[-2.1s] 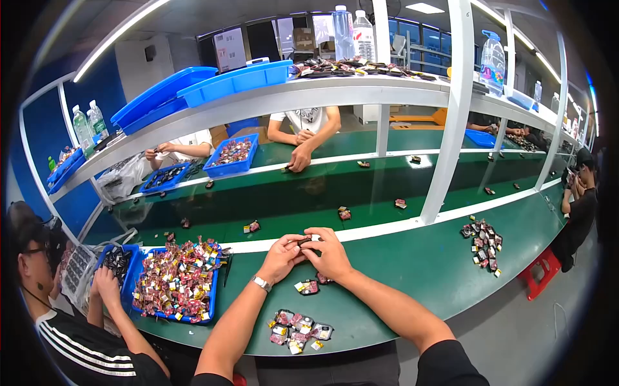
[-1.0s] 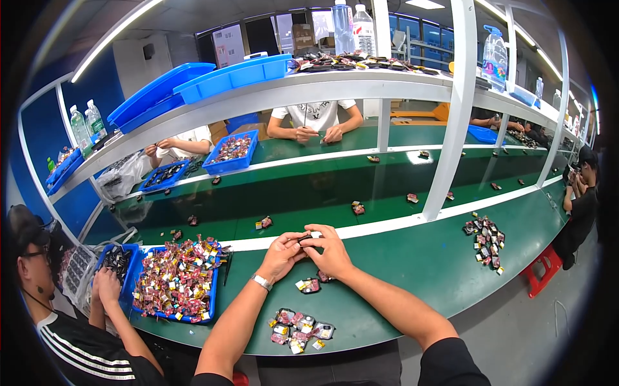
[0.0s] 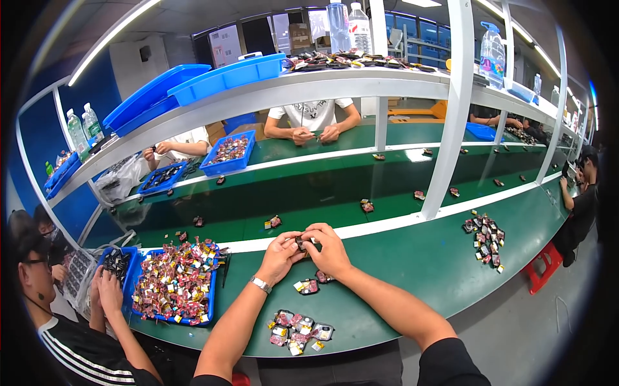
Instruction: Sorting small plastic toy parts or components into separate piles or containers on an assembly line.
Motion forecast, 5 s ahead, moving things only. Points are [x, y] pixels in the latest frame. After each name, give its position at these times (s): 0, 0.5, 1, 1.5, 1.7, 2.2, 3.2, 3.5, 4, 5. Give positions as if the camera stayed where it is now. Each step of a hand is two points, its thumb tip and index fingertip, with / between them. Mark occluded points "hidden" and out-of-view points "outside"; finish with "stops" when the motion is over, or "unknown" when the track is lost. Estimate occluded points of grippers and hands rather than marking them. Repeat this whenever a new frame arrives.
small black casing with pink circuit board: [303, 242] [303, 247] [306, 247] [295, 246] [300, 245] [304, 246] [350, 202] stops
small black casing with pink circuit board: [368, 206] [368, 206] [368, 206] [368, 206] [368, 206] [368, 206] [395, 195] [398, 194] [295, 248] [294, 249]
left hand: [296, 243]/[299, 234] [300, 244]/[302, 237] [302, 247]/[305, 237] [300, 246]/[306, 239] [302, 245]/[307, 237] [303, 245]/[308, 239] [301, 247]/[305, 238] [306, 247]/[311, 239] stops
right hand: [307, 243]/[306, 238] [307, 242]/[308, 236] [310, 242]/[310, 236] [305, 246]/[307, 240] [308, 245]/[310, 239] [310, 245]/[310, 239] [374, 198]/[385, 192] [395, 204]/[406, 193] [317, 255]/[306, 228] [315, 247]/[315, 243]

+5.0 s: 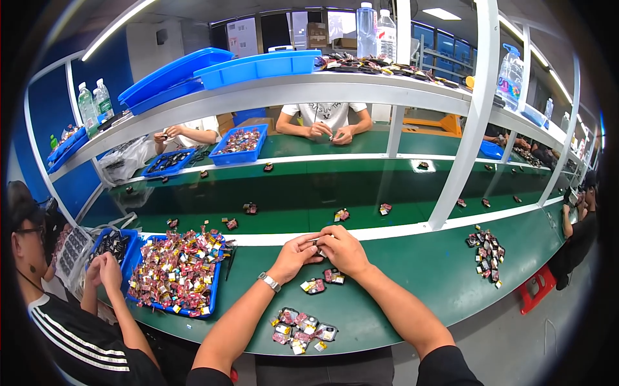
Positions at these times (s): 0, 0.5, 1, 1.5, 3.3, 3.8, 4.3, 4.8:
small black casing with pink circuit board: [319, 248] [321, 247] [322, 245] [325, 246] [329, 243] [331, 242] [333, 242] [327, 243]

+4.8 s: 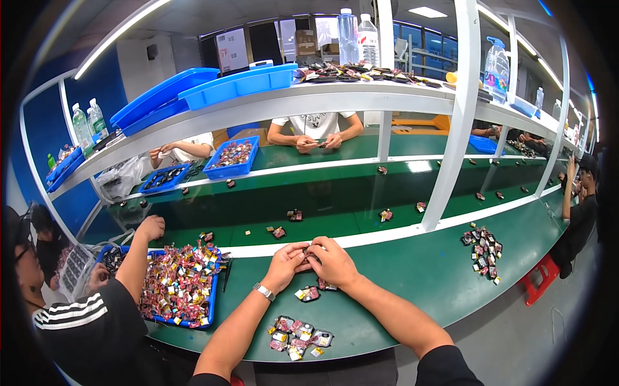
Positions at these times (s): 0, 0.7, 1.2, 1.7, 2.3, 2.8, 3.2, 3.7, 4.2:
small black casing with pink circuit board: [309, 253] [321, 254] [321, 253] [359, 218] [352, 219] stops
small black casing with pink circuit board: [386, 215] [386, 215] [386, 215] [386, 215] [387, 210] [291, 265] [292, 259] [290, 254] [295, 260]
right hand: [312, 258]/[312, 251] [313, 252]/[314, 245] [314, 252]/[315, 245] [356, 213]/[358, 211] [393, 212]/[398, 206] [320, 262]/[323, 251] [319, 261]/[318, 254] [319, 261]/[318, 258] [318, 265]/[317, 263]

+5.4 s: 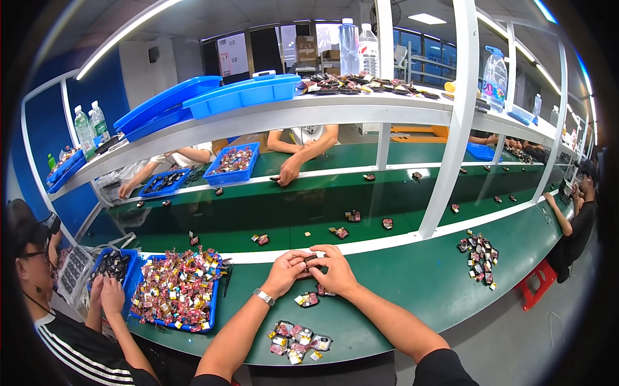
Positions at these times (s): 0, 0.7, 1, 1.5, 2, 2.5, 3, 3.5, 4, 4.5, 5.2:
small black casing with pink circuit board: [310, 261] [309, 260] [308, 262] [304, 263] [306, 267] [311, 263] [338, 233] stops
small black casing with pink circuit board: [340, 233] [340, 233] [340, 233] [340, 233] [340, 233] [340, 233] [340, 233] [374, 230] [347, 280] [350, 283] [350, 283]
small black casing with pink circuit board: [353, 216] [353, 216] [353, 216] [353, 216] [353, 216] [353, 216] [353, 216] [353, 216] [353, 216] [390, 210] [385, 212]
right hand: [312, 269]/[309, 263] [312, 269]/[311, 263] [314, 264]/[315, 259] [313, 265]/[313, 257] [313, 261]/[314, 256] [316, 262]/[315, 259] [341, 230]/[341, 229] [377, 230]/[380, 226] [354, 269]/[355, 266] [399, 212]/[402, 216] [389, 214]/[393, 207]

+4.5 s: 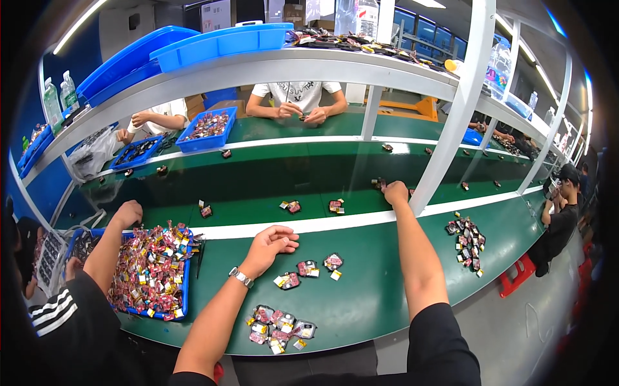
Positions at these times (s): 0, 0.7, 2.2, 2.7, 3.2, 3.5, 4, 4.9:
small black casing with pink circuit board: [379, 184] [377, 187] [290, 260] [286, 254] [298, 249] [300, 247] [283, 250] [300, 243]
right hand: [383, 187]/[386, 191] [373, 189]/[378, 182] [301, 257]/[298, 251] [297, 252]/[296, 249] [293, 250]/[291, 246] [293, 250]/[291, 244] stops

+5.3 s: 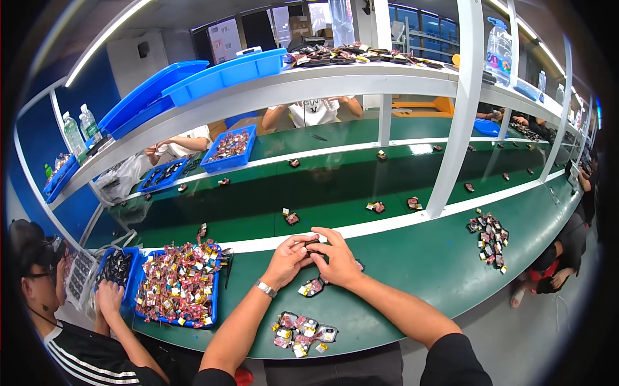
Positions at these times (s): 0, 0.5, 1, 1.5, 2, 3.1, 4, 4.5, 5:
small black casing with pink circuit board: [311, 246] [309, 252] [321, 251] [320, 241] [348, 217] stops
small black casing with pink circuit board: [376, 207] [376, 207] [376, 207] [376, 207] [395, 203] [285, 268] [277, 274] [284, 266] [287, 266]
left hand: [307, 249]/[310, 239] [308, 248]/[311, 239] [309, 248]/[312, 242] [307, 246]/[308, 235] [309, 249]/[311, 238] [301, 253]/[306, 240] [300, 263]/[306, 249] [298, 258]/[302, 246] [296, 256]/[301, 247]
right hand: [316, 254]/[312, 248] [316, 252]/[314, 247] [316, 248]/[317, 241] [323, 237]/[322, 232] [399, 203]/[408, 194] [313, 256]/[310, 248] [308, 267]/[307, 264] [305, 260]/[304, 256] [304, 261]/[300, 255]

